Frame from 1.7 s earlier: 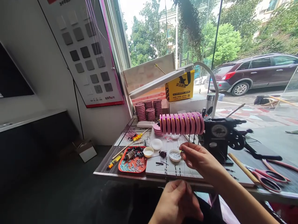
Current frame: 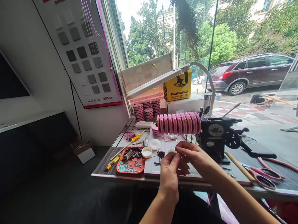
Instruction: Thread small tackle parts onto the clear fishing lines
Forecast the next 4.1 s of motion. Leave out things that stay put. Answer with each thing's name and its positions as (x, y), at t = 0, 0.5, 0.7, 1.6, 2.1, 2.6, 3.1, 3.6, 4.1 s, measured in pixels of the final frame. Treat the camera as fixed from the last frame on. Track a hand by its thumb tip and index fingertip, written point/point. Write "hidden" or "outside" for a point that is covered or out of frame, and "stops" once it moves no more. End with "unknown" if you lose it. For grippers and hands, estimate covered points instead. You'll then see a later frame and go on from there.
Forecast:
clear fishing line with black beads: (177, 154) (178, 171) (177, 171) (178, 172) (178, 172) (177, 174) (177, 174) (176, 169) hidden
clear fishing line with black beads: (182, 156) (182, 156) (182, 156) (182, 156) (182, 156) (182, 156) (182, 156) (183, 155) (185, 164)
left hand: (182, 150)/(183, 159) (180, 181)/(181, 193) (180, 184)/(181, 197) (177, 193)/(180, 205) (180, 197)/(183, 199) (179, 180)/(182, 183) (182, 183)/(182, 183) (180, 180)/(172, 161) (189, 166)/(193, 181)
right hand: (176, 147)/(179, 153) (176, 147)/(179, 154) (176, 146)/(179, 153) (177, 146)/(180, 153) (177, 148)/(181, 155) (177, 175)/(183, 186) (176, 175)/(180, 185) (182, 142)/(179, 142) (181, 152)/(182, 157)

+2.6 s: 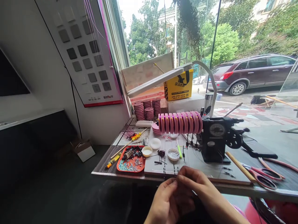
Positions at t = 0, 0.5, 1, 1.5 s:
clear fishing line with black beads: (183, 155) (183, 155) (184, 154) (186, 164)
left hand: (180, 180)/(183, 182) (183, 183)/(183, 183) (181, 179)/(172, 160) (190, 166)/(194, 180)
right hand: (178, 175)/(184, 185) (176, 175)/(180, 184) (183, 142)/(180, 142) (183, 151)/(183, 156)

